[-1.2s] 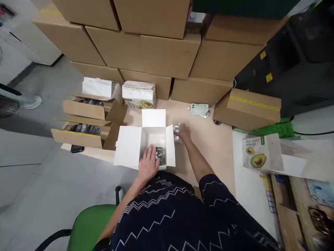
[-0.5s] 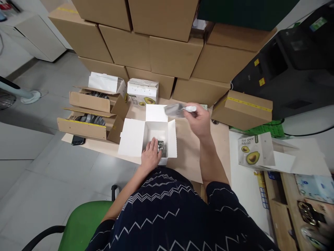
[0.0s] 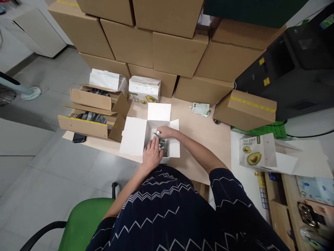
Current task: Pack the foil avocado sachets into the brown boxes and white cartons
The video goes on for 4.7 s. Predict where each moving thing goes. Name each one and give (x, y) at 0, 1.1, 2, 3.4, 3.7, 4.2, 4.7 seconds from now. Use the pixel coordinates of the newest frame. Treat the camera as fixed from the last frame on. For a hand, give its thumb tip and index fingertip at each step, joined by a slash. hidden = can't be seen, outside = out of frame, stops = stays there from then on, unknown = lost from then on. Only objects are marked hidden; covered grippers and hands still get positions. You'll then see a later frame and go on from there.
foil avocado sachet: (200, 109) (200, 109) (192, 116) (156, 133) (155, 133) (157, 134) (159, 131)
right hand: (159, 136)/(158, 136) (160, 129)/(155, 128) (181, 122)/(181, 119) (159, 133)/(155, 132) (158, 134)/(155, 133) (157, 134)/(157, 137) (184, 105)/(184, 106)

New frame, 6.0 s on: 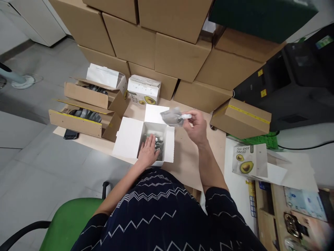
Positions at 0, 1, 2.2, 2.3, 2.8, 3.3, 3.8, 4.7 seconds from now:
foil avocado sachet: (174, 116) (153, 135) hidden hidden hidden hidden hidden hidden
left hand: (158, 150)/(155, 136) (158, 150)/(154, 135) (145, 163)/(147, 158) (143, 165)/(140, 163) (148, 168)/(139, 160) (152, 161)/(151, 153) (147, 149)/(129, 135) (149, 165)/(145, 146)
right hand: (184, 119)/(184, 114) (158, 121)/(155, 120) (181, 140)/(182, 142) (182, 142)/(179, 140) (171, 145)/(169, 145) (176, 153)/(170, 143) (170, 138)/(171, 125) (172, 151)/(168, 133)

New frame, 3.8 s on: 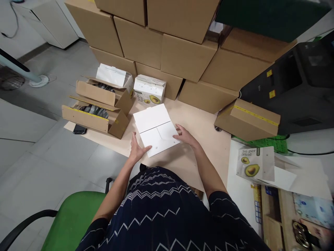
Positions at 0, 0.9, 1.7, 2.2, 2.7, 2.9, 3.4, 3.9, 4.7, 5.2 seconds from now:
white avocado carton: (157, 135) (160, 140) (175, 149) (175, 137) (194, 120) (201, 110) (206, 111) (236, 143) (229, 133) (229, 133)
white avocado carton: (150, 90) (150, 90) (150, 90) (150, 90) (150, 90) (150, 90) (150, 90) (150, 90) (149, 89) (159, 88)
left hand: (151, 146)/(133, 131) (152, 161)/(149, 143) (169, 137)/(166, 131) unknown
right hand: (173, 136)/(175, 124) (175, 149)/(171, 131) (189, 142)/(189, 137) (187, 157)/(190, 146) (204, 127)/(202, 127) (215, 113)/(211, 115) (237, 120)/(222, 119) (225, 160)/(228, 160) (157, 103)/(162, 98) (168, 108)/(163, 111)

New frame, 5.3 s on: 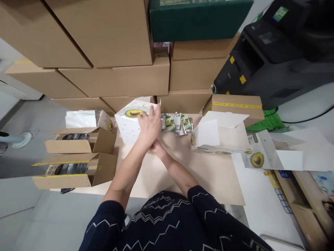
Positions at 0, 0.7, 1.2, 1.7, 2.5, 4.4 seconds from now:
white avocado carton: (135, 121) (134, 107) (157, 146) (235, 170) (235, 167) (235, 167)
open brown box with yellow tape: (74, 172) (74, 172) (74, 172) (74, 172) (78, 176) (115, 164)
left hand: (157, 117)/(160, 105) (177, 99)/(183, 91) (135, 201)/(136, 193) (194, 190)/(198, 180) (31, 207)/(62, 179) (79, 212)/(76, 186)
right hand: (151, 131)/(148, 136) (153, 127)/(143, 133) (169, 174)/(169, 163) (232, 196)/(234, 192) (104, 189)/(109, 178) (147, 176)/(149, 173)

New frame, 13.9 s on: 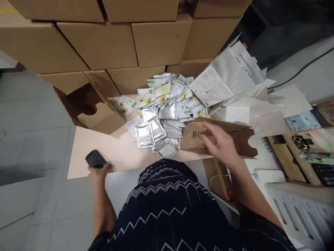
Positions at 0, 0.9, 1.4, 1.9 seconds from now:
black smartphone: (96, 160) (237, 176) (252, 164) (268, 151)
left hand: (109, 164)/(90, 168) (176, 163)/(180, 152) (94, 126)/(80, 116) (106, 120)/(100, 120)
right hand: (202, 137)/(198, 124) (241, 181)/(243, 186) unknown

